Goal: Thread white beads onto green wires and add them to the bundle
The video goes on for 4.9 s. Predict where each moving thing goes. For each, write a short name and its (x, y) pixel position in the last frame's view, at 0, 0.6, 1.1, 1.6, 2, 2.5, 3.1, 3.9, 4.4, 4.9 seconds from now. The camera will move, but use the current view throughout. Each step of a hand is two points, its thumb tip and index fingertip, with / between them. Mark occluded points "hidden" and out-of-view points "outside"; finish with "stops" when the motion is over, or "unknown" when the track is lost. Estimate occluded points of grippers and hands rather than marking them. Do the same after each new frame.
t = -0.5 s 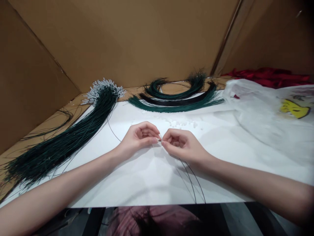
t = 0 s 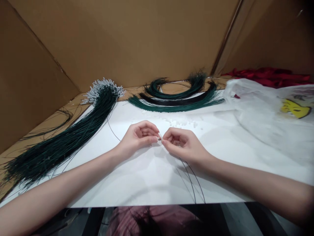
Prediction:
white bead: hidden hidden hidden hidden hidden hidden hidden hidden (162, 112) (160, 135)
left hand: (159, 139)/(157, 133) (160, 141)/(157, 134) (159, 141)/(157, 133) (161, 141)/(158, 134) (162, 141)/(162, 136) (159, 139)/(160, 133) (154, 119)/(156, 119) (160, 116)/(159, 116) (162, 114)/(161, 115) (159, 137)/(159, 134)

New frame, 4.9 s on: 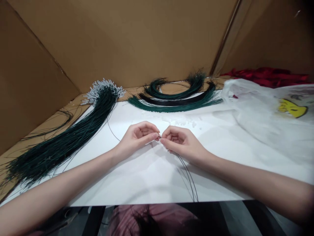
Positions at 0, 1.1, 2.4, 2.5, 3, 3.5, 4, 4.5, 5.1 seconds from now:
white bead: (159, 134) (158, 137) (158, 138) (158, 138) (158, 138) (158, 138) (158, 139) stops

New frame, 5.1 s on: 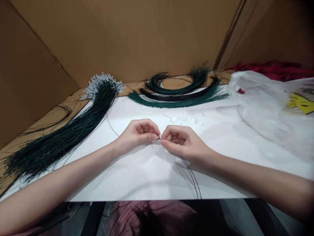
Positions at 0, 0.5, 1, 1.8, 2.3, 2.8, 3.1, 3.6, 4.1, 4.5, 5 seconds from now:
white bead: hidden hidden hidden hidden hidden hidden hidden hidden (166, 113) (161, 130) (161, 132)
left hand: (158, 137)/(158, 134) (159, 139)/(158, 134) (159, 138)/(158, 133) (160, 139)/(159, 132) (161, 134)/(161, 130) (161, 136)/(160, 128) (162, 115)/(161, 116) (165, 116)/(165, 116) (164, 113)/(164, 114) (161, 133)/(158, 124) (160, 132)/(158, 128)
right hand: (162, 145)/(166, 145) (162, 146)/(165, 146) (163, 145)/(165, 145) (160, 145)/(165, 145) (158, 143)/(163, 138) (158, 137)/(164, 141) (159, 141)/(164, 144) (159, 142)/(163, 143) (160, 140)/(164, 142) (163, 136)/(166, 139) (163, 138)/(167, 140)

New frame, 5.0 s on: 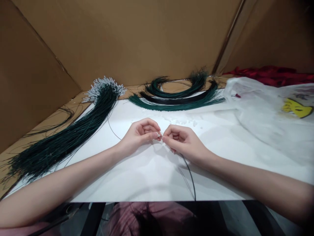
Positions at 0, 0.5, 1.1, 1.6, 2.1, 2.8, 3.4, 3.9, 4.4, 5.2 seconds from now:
left hand: (159, 135)/(158, 130) (160, 136)/(158, 133) (161, 137)/(159, 134) (161, 137)/(159, 137) (160, 137)/(159, 133) (161, 139)/(158, 133) stops

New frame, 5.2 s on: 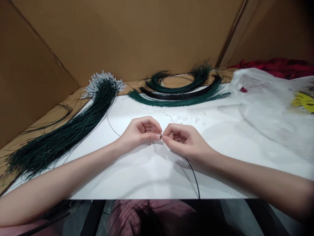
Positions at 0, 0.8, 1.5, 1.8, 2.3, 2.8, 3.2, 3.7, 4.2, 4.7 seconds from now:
small bunch of green wires: (191, 167) (191, 167) (191, 168) (191, 167) (186, 166) stops
left hand: (161, 138)/(159, 131) (161, 140)/(159, 132) (161, 139)/(159, 131) (162, 140)/(160, 132) (162, 136)/(160, 131) (161, 132)/(162, 129) (160, 131)/(162, 126) (162, 133)/(163, 129) (167, 115)/(167, 114) (164, 117)/(163, 117)
right hand: (163, 142)/(166, 144) (163, 143)/(166, 144) (163, 143)/(166, 144) (163, 142)/(165, 145) (159, 143)/(165, 136) (158, 135)/(165, 134) (162, 135)/(164, 139) (159, 138)/(164, 141) (161, 138)/(163, 139) (162, 136)/(164, 139)

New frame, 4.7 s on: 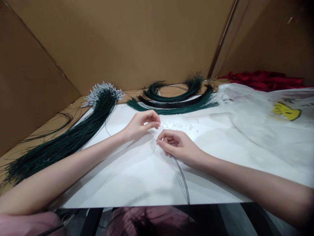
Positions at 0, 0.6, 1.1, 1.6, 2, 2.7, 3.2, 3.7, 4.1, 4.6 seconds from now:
white bead: (160, 125) (156, 141) stops
left hand: (160, 125)/(159, 125) (156, 141)/(154, 139) (156, 140)/(153, 140) (156, 142)/(153, 140) (157, 143)/(153, 141) (157, 143)/(153, 143) (159, 144)/(153, 144) (159, 140)/(156, 144) stops

